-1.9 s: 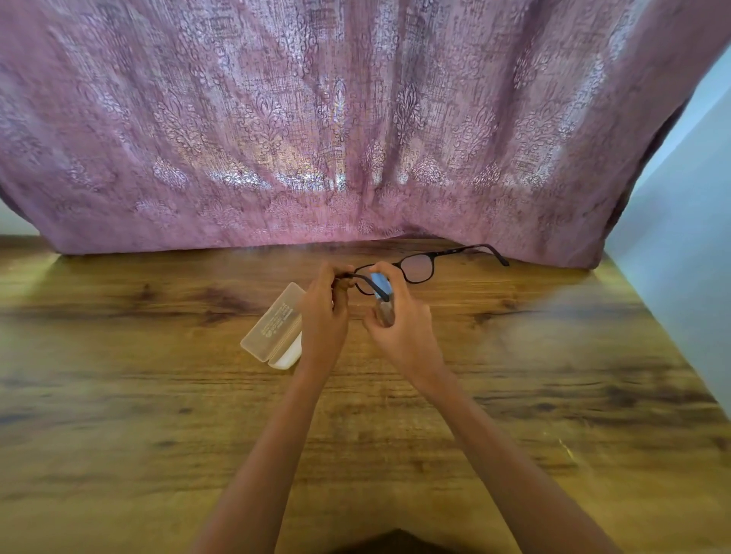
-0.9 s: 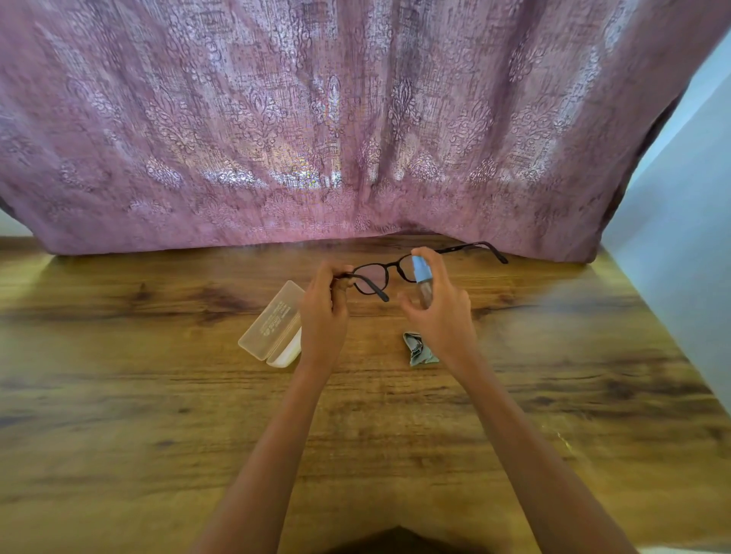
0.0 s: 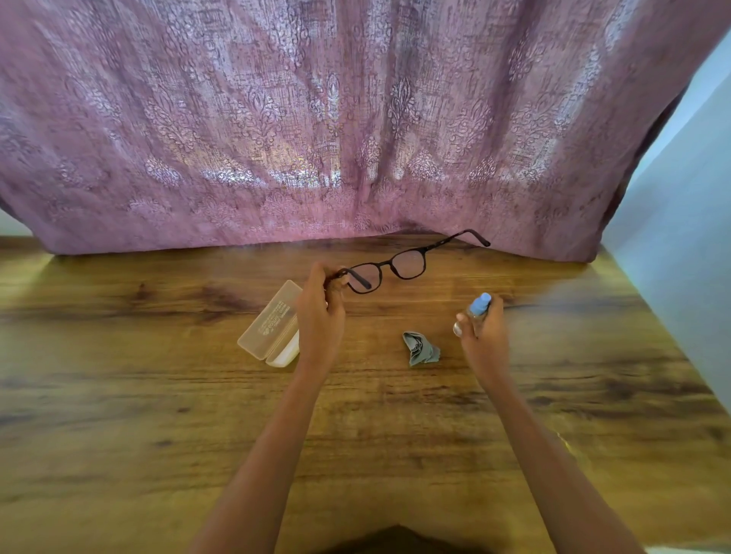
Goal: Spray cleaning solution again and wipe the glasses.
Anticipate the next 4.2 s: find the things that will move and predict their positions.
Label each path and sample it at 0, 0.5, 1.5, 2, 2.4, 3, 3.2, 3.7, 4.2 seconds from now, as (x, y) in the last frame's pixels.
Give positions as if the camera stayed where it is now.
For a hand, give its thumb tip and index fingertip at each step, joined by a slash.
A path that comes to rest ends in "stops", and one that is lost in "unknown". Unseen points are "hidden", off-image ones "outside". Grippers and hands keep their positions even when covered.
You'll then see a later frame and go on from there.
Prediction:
black-framed glasses: (385, 264) (386, 261) (395, 260) (401, 254) (392, 247) (388, 251) (389, 253) (393, 252) (386, 250)
gray-green cleaning cloth: (420, 350) (420, 350) (402, 284) (407, 274) (398, 263) (367, 278) (382, 274) (373, 273) (376, 263)
left hand: (333, 281)/(342, 279) (333, 279)/(342, 273) (342, 279)/(353, 270) (363, 279)/(357, 282) (355, 273)/(350, 278) stops
right hand: (462, 312)/(475, 308) (450, 326)/(470, 309) (398, 279)/(399, 282) (396, 275)/(401, 271) (393, 267)/(399, 255) (373, 288)/(375, 275) (379, 280)/(380, 259) (369, 274)/(372, 266) (374, 269)/(376, 253)

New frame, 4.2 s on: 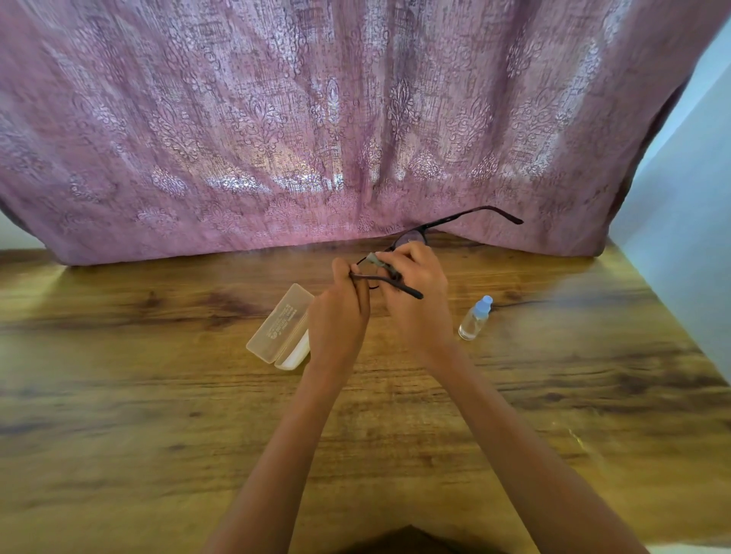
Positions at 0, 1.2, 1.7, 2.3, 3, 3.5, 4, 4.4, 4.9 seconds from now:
black-framed glasses: (389, 250) (385, 256) (380, 258) (380, 254) (375, 251) (376, 252) (375, 253) (386, 269) (372, 290)
gray-green cleaning cloth: (380, 264) (372, 283) (373, 294) (373, 270) (383, 284) (375, 285) (417, 258) (416, 261) (403, 275)
left hand: (356, 271)/(351, 281) (350, 272)/(346, 277) (345, 275)/(343, 281) (346, 276)/(344, 285) (343, 274)/(340, 282) (344, 275)/(341, 284) (338, 280)/(340, 282) (363, 306)/(354, 312) (370, 280)/(365, 296)
right hand: (379, 269)/(379, 254) (366, 284)/(363, 271) (367, 293)/(368, 286) (370, 276)/(371, 259) (367, 280)/(368, 265) (363, 282)/(359, 264) (421, 250)/(424, 239) (418, 257)/(421, 248) (405, 271)/(405, 263)

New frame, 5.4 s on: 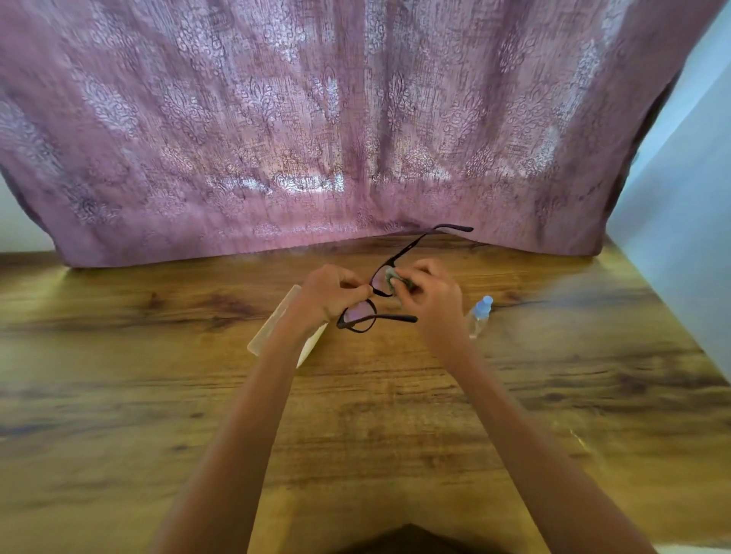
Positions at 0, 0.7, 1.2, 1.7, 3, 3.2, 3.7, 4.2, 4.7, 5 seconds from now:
gray-green cleaning cloth: (394, 276) (397, 283) (399, 276) (388, 290) (386, 289) (387, 277) (391, 283) (388, 279) (390, 295) (399, 281)
left hand: (370, 290)/(372, 293) (373, 285)/(370, 294) (374, 280)/(372, 287) (366, 280)/(361, 291) (365, 282)/(355, 298) (366, 281)/(357, 299) (367, 278)/(356, 296) (369, 283)/(359, 297) (365, 280)/(353, 302) (370, 279)/(363, 297)

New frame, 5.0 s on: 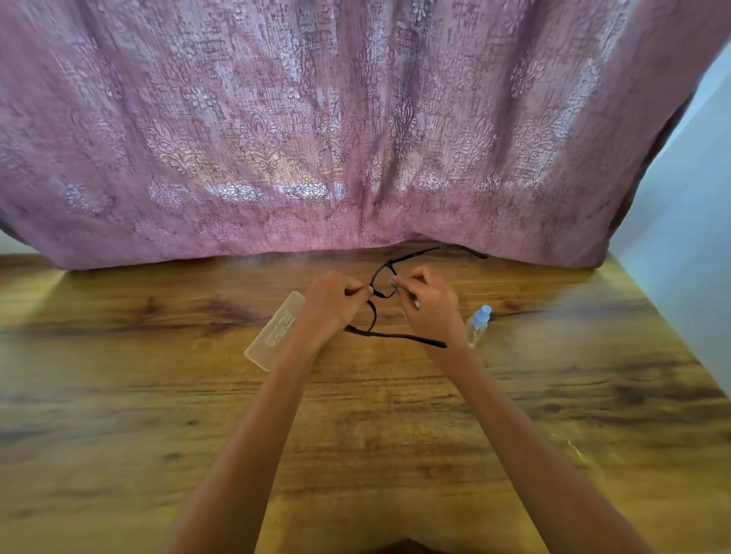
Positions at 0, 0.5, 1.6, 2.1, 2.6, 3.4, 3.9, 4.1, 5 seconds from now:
black-framed glasses: (372, 294) (373, 296) (352, 296) (364, 292) (361, 291) (367, 302) (361, 302) (358, 302) (358, 296)
gray-green cleaning cloth: (399, 289) (386, 291) (359, 350) (385, 293) (403, 302) (392, 309) (404, 303) (423, 297) (385, 315)
left hand: (369, 287)/(362, 305) (369, 290)/(364, 305) (352, 291)/(352, 296) (374, 294)/(382, 291) (369, 279)/(365, 283) (381, 289)/(383, 288) (369, 287)/(364, 293) (363, 287)/(355, 294) (369, 252)/(367, 259)
right hand: (401, 290)/(398, 282) (387, 286)/(383, 278) (353, 342)/(352, 324) (394, 280)/(387, 280) (402, 286)/(404, 284) (394, 287)/(385, 279) (416, 289)/(404, 280) (434, 283)/(420, 276) (380, 296)/(379, 285)

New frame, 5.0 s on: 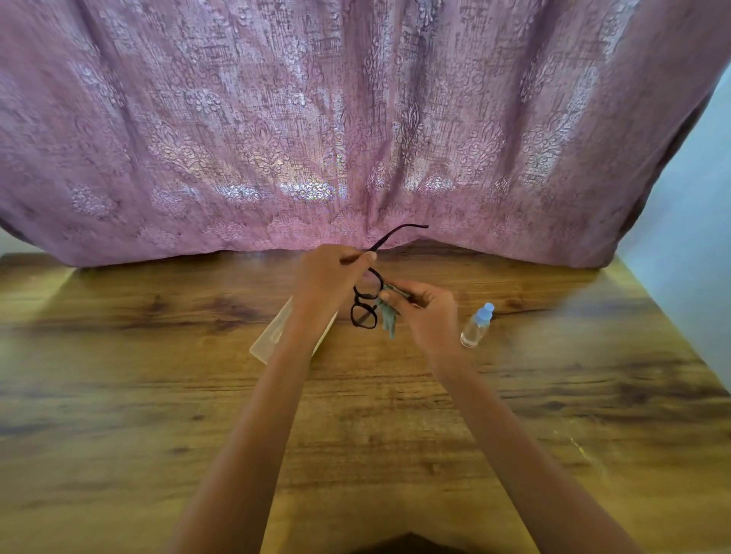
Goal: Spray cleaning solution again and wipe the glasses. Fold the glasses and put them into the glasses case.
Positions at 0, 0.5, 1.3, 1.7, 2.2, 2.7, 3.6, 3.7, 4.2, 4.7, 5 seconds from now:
black-framed glasses: (361, 292) (366, 290) (368, 280) (376, 267) (365, 266) (355, 248) (364, 238) (368, 239) (378, 243) (404, 283) (406, 298)
gray-green cleaning cloth: (388, 312) (391, 304) (389, 300) (370, 298) (371, 305) (368, 327) (409, 334) (413, 338) (418, 350) stops
left hand: (373, 249)/(370, 257) (366, 258)/(372, 279) (379, 275)/(380, 273) (380, 265)/(382, 270) (378, 255)/(378, 261) (357, 228)/(359, 230) (355, 252)/(353, 247) (352, 260)/(350, 252) (349, 279)/(349, 276) (352, 302)/(364, 292) (351, 306)/(367, 298)
right hand: (383, 292)/(382, 281) (396, 277)/(393, 276) (402, 282)/(397, 281) (384, 282)/(379, 275) (375, 289)/(367, 292) (368, 310)/(362, 309) (408, 324)/(410, 317) (412, 325)/(416, 319) (411, 332)/(423, 336) (441, 249)/(432, 261) (435, 274)/(435, 273)

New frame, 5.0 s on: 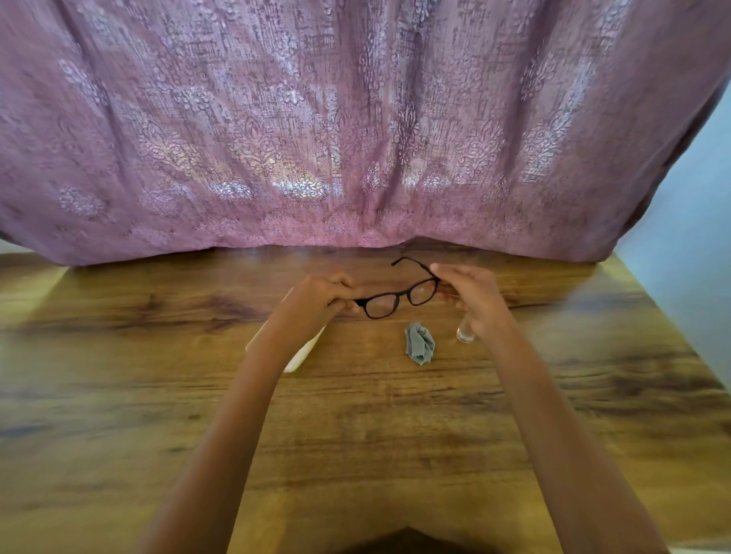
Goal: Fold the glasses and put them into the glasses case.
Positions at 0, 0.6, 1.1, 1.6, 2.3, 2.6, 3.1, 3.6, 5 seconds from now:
black-framed glasses: (402, 295) (376, 312) (372, 314) (369, 318) (369, 316) (367, 316) (369, 311) (378, 306) (352, 340)
translucent white glasses case: (295, 346) (295, 346) (295, 346) (295, 346) (295, 346) (295, 346) (295, 346) (296, 331) (345, 332)
left hand: (346, 303)/(362, 294) (337, 297)/(334, 289) (331, 298)/(331, 291) (333, 310)/(338, 302) (333, 319)/(341, 314) (330, 316)/(340, 318) (292, 309)/(287, 304) (260, 323)/(268, 318) (329, 312)/(333, 304)
right hand: (430, 270)/(431, 269) (417, 295)/(417, 284) (405, 302)/(402, 297) (404, 306)/(401, 301) (406, 300)/(403, 291) (404, 301)/(399, 291) (405, 298)/(402, 294) (416, 300)/(414, 294) (386, 327)/(387, 323)

